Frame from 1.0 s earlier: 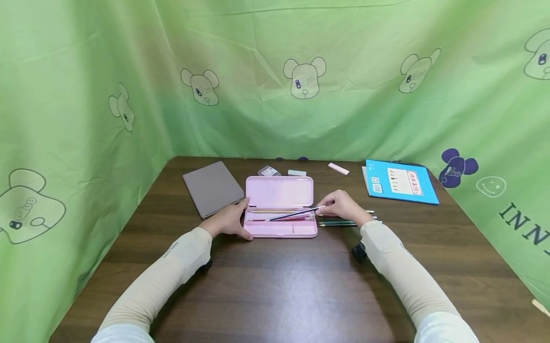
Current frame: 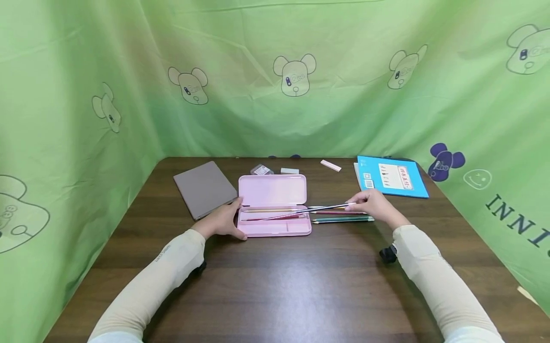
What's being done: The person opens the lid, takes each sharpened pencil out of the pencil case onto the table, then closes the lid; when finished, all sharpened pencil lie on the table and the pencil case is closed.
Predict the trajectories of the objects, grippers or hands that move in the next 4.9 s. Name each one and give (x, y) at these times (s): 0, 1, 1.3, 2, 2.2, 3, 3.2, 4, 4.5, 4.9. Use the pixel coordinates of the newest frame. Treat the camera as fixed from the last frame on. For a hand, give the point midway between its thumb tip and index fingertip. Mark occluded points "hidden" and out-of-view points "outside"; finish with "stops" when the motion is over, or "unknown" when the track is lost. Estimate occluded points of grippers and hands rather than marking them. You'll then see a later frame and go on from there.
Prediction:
dark navy pencil: (323, 209) (346, 221) (343, 223) stops
right hand: (351, 209) (374, 224) (374, 226) (372, 229) (371, 226) (347, 217) (339, 215) (312, 214) (308, 218) (309, 217)

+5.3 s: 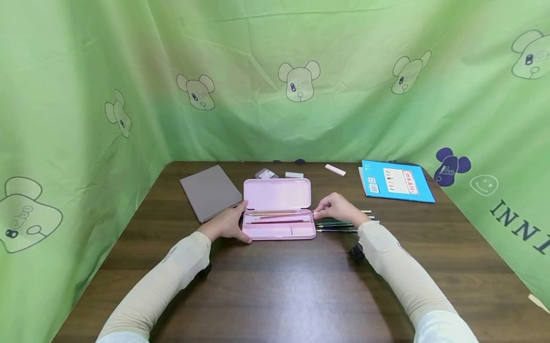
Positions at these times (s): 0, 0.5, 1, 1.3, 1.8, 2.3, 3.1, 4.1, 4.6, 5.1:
red pencil: (290, 214) (316, 213) (334, 221) (341, 229) (348, 234) stops
right hand: (319, 218) (344, 219) (369, 228) (380, 235) (387, 240) (387, 238) (366, 221) (316, 218) (310, 222) (311, 217)

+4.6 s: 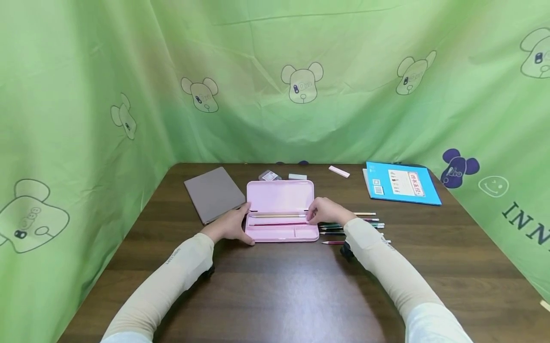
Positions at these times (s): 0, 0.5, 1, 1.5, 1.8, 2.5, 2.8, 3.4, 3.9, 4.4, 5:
red pencil: (281, 224) (283, 216) (299, 213) (326, 215) (337, 220) (354, 239) (355, 245) (354, 244) (349, 242) stops
right hand: (313, 224) (315, 219) (331, 214) (361, 219) (376, 225) (396, 244) (397, 249) (393, 250) (390, 234) (363, 217) (329, 216)

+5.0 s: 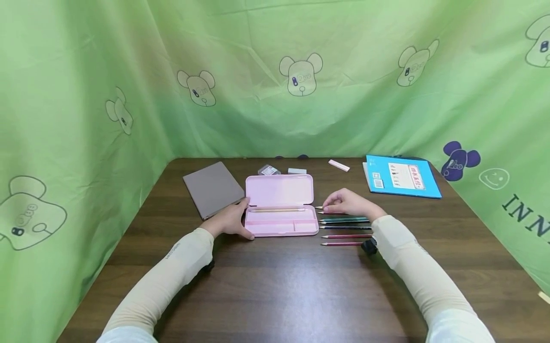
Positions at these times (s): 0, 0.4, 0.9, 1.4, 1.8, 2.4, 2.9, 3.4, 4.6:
yellow pencil: (278, 210) (278, 210) (280, 215) (285, 214) (297, 210) (327, 211) (346, 220) (352, 239) (353, 249)
right hand: (329, 211) (311, 213) (308, 219) (313, 214) (328, 213) (360, 217) (380, 226) (389, 242) (386, 244)

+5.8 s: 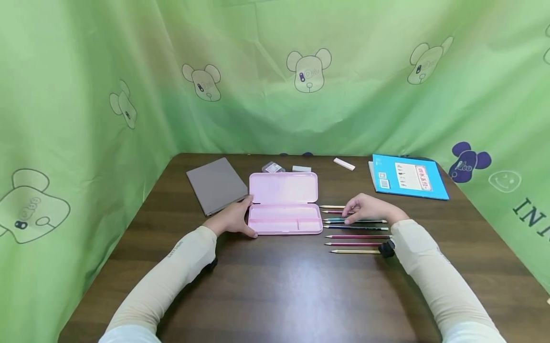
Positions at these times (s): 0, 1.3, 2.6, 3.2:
pink pencil case: (284, 204) (284, 204) (285, 216) (285, 217)
right hand: (350, 222) (323, 195) (320, 215) (319, 218)

